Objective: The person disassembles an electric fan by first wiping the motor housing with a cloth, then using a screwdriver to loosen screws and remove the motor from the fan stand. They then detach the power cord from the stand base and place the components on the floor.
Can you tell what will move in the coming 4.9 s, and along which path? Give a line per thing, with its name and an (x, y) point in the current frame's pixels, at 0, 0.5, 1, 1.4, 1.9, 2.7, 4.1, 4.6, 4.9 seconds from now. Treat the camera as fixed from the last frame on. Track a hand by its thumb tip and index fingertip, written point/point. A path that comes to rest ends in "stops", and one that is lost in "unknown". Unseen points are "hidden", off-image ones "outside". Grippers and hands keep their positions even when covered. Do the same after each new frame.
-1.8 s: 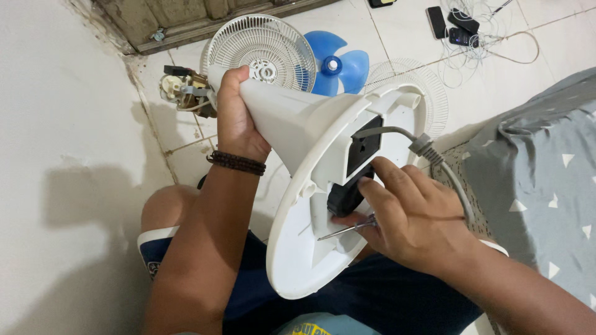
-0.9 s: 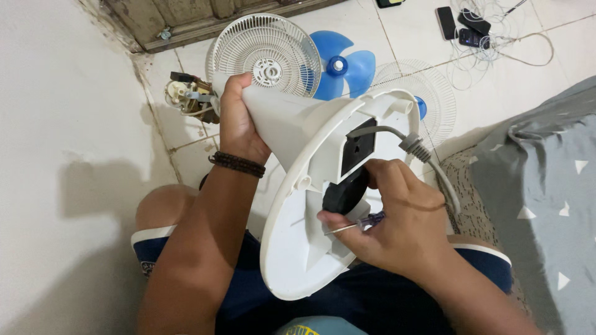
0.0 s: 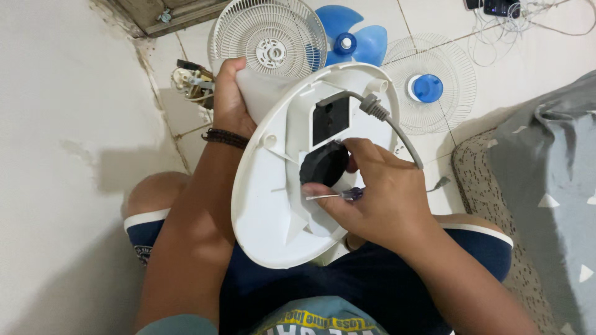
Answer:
white fan stand with motor: (261, 91) (260, 80) (272, 84) (268, 85) (272, 94) (275, 97) (277, 99) stops
round white fan base: (312, 167) (318, 145) (330, 142) (324, 144) (324, 155) (322, 157) (323, 159) (328, 163) (328, 162)
black plastic ring nut: (323, 165) (322, 152) (330, 148) (326, 144) (325, 153) (328, 153) (328, 156) stops
purple-handled screwdriver: (346, 195) (371, 181) (353, 181) (366, 165) (382, 187) (347, 178) (355, 181) (366, 185) (355, 199)
gray power cord: (389, 121) (392, 84) (401, 95) (396, 85) (399, 100) (394, 115) (394, 116) (402, 118) (399, 121)
left hand: (241, 57)/(271, 62) (243, 53)/(271, 60) (246, 49)/(257, 52) (246, 56)/(259, 62) (248, 62)/(262, 68) (249, 64)/(255, 77) (250, 65)/(257, 74) (252, 67)/(253, 82) (249, 65)/(251, 82)
right hand: (315, 193)/(345, 144) (332, 185)/(355, 128) (330, 175)/(338, 130) (331, 157)/(354, 125) (343, 180)/(359, 134) (323, 173)/(355, 133) (325, 174)/(355, 129) (333, 181)/(361, 135) (332, 195)/(347, 142)

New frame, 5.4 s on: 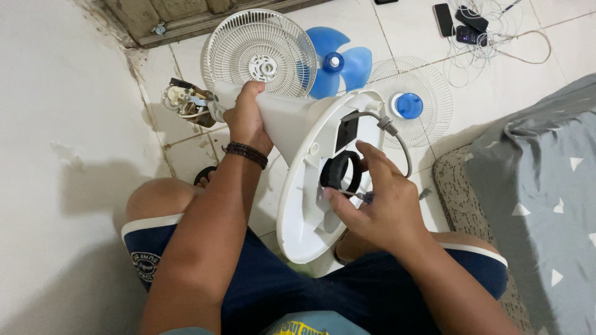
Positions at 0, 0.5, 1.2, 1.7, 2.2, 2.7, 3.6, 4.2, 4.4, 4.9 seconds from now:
white fan stand with motor: (279, 115) (272, 113) (277, 112) (281, 118) (290, 137) (293, 133) (276, 120) (258, 138) (250, 146) (273, 127)
round white fan base: (326, 177) (324, 172) (321, 183) (315, 198) (307, 220) (312, 219) (279, 152) (275, 164) (272, 171) (299, 215)
black plastic ring nut: (342, 174) (399, 232) (454, 166) (447, 152) (390, 167) (414, 168) hidden hidden (387, 205) (418, 170)
purple-handled screwdriver: (363, 196) (433, 218) (489, 163) (479, 146) (407, 163) (432, 154) hidden hidden (399, 176) (441, 168)
gray power cord: (399, 138) (389, 132) (375, 161) (369, 206) (354, 256) (355, 248) (264, 180) (213, 198) (209, 216) (295, 254)
left hand: (257, 81)/(259, 94) (252, 79)/(261, 86) (267, 80)/(285, 88) (273, 81)/(282, 84) (285, 89)/(287, 97) (292, 92)/(302, 101) (239, 70)/(264, 78) (242, 70)/(250, 66) (247, 76)/(245, 69) (267, 86)/(276, 93)
right hand: (330, 194)/(363, 143) (418, 264)/(379, 205) (485, 190)/(450, 148) (462, 173)/(445, 135) (371, 189)/(363, 161) (399, 196)/(383, 170) (362, 215)/(341, 171) (367, 231)/(358, 167) (364, 220)/(363, 166) (387, 184)/(388, 160)

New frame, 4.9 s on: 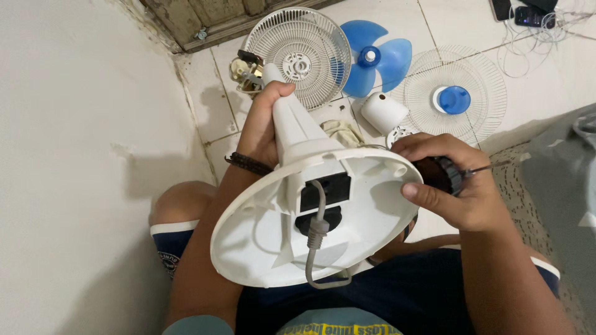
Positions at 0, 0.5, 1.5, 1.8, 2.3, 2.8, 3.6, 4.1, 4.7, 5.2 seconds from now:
white fan stand with motor: (293, 126) (304, 144) (324, 135) (323, 132) (363, 140) (375, 151) (313, 134) (279, 110) (249, 121) (254, 128)
round white fan base: (315, 216) (323, 235) (344, 230) (359, 223) (423, 236) (405, 260) (350, 254) (314, 208) (293, 187) (297, 184)
black plastic ring nut: (441, 175) (441, 205) (413, 193) (414, 183) hidden hidden (447, 201) (524, 140) (465, 185) (447, 180)
purple-handled screwdriver: (468, 173) (469, 208) (458, 235) (481, 203) hidden hidden (473, 211) (537, 146) (475, 191) (449, 191)
gray power cord: (313, 253) (347, 285) (401, 253) hidden hidden hidden (437, 263) (392, 256) (333, 267) (344, 197)
left hand: (286, 86)/(298, 91) (298, 94)/(301, 101) (316, 84)/(262, 62) (332, 84)/(256, 63) (360, 102)/(316, 74) (386, 121)/(335, 80) (294, 111)/(295, 69) (259, 72)/(283, 63) (239, 77)/(256, 74) unknown
right hand: (406, 189)/(408, 163) (402, 225)/(395, 190) (399, 198)/(420, 183) (422, 173)/(438, 165) (435, 162)/(449, 152) (420, 171)/(437, 157) (399, 213)/(414, 179) (513, 157)/(514, 111) (455, 178)/(466, 189) (429, 178)/(451, 186)

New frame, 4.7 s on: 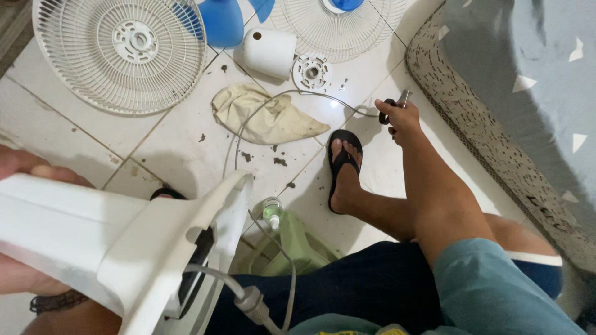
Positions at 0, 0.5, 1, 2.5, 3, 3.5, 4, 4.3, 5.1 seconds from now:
white fan stand with motor: (51, 228) (69, 229) (85, 230) (107, 207) (119, 206) (100, 214) (63, 214) (42, 213) outside
round white fan base: (182, 256) (188, 244) (194, 234) outside (208, 332) (204, 320) (195, 286) (179, 280) (190, 251)
black plastic ring nut: (387, 111) (371, 107) (372, 110) hidden (370, 113) stops
purple-handled screwdriver: (403, 100) (381, 102) (381, 103) (379, 111) stops
gray power cord: (270, 321) (254, 221) (241, 147) (317, 283) (318, 290) (320, 276) (294, 241) (283, 239) (241, 215)
right hand: (377, 103)/(392, 109) (354, 109)/(378, 106) (355, 119)/(383, 104) (214, 329)/(151, 272) (245, 284)/(194, 268) (241, 303)/(203, 226) (232, 271)/(213, 221) (242, 256)/(238, 221) (281, 304)/(252, 271)

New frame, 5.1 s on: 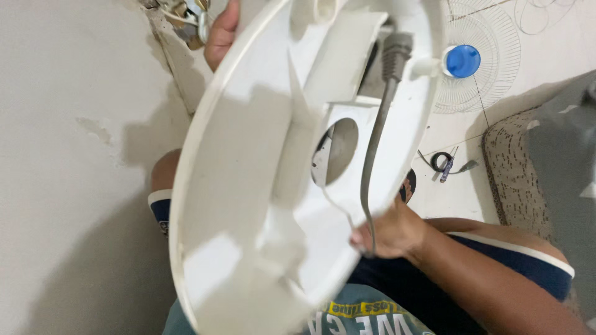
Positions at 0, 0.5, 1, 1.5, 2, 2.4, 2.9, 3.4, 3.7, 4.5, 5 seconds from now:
white fan stand with motor: (244, 17) (261, 73) (261, 75) (248, 68) (237, 61) (248, 59) (321, 50) (329, 53) (327, 68) (327, 83) (326, 78)
round white fan base: (303, 158) (373, 174) (421, 197) (439, 211) (419, 176) (430, 156) (431, 160) (426, 154) (419, 150) (393, 156) (395, 149)
gray power cord: (374, 140) (443, 185) (419, 147) (410, 147) (435, 110) (457, 111) (467, 103) (460, 95) (430, 94) (392, 115) (381, 116)
left hand: outside/(263, 0) (230, 11)/(265, 8) (230, 15)/(266, 17) (217, 5)/(257, 8) (207, 1)/outside outside (313, 2)/outside (319, 16)/(281, 6) (317, 38)/(285, 30) (322, 56)/(289, 46) (318, 46)/(294, 40)
right hand: (352, 233)/(335, 200) (376, 224)/(363, 180) (443, 183)/(432, 160) (479, 175)/(472, 154) (474, 168)/(453, 152) (480, 147)/(466, 135) (489, 151)/(469, 138) (485, 145)/(467, 137) (479, 145)/(460, 136) (449, 149)/(431, 140) (453, 141)/(435, 131)

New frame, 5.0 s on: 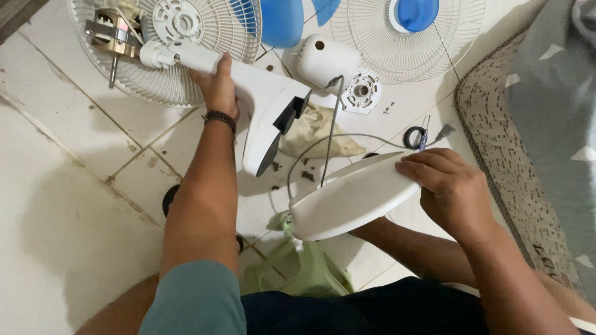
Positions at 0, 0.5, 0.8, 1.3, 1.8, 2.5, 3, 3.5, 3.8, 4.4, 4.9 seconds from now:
white fan stand with motor: (253, 86) (265, 91) stops
round white fan base: (356, 195) (367, 191) (370, 224) (412, 253) (423, 213) (418, 213) (422, 181) (406, 211) (394, 214) (388, 227) (444, 144)
gray power cord: (332, 135) (338, 139) (325, 162) (262, 137) (183, 144) (230, 173) (92, 143) (218, 216) (213, 228) (80, 244) (77, 213)
left hand: (226, 53)/(194, 48) (241, 104)/(225, 117) (318, 159)/(313, 171) (246, 55)/(238, 74) (182, 118)/(173, 105) (235, 170)/(215, 163) (49, 141)/(63, 144) (344, 215)/(339, 185) (332, 201)/(312, 200) (43, 160)/(12, 175) (90, 187)/(50, 198)
right hand: (425, 171)/(401, 164) (450, 167)/(426, 157) (470, 192)/(449, 196) (489, 225)/(470, 231) (546, 200)/(523, 197) (500, 193)/(485, 194) (513, 164)/(486, 163) (510, 177)/(481, 181) (484, 179)/(459, 186) (456, 186)/(437, 195) (558, 155)/(549, 154)

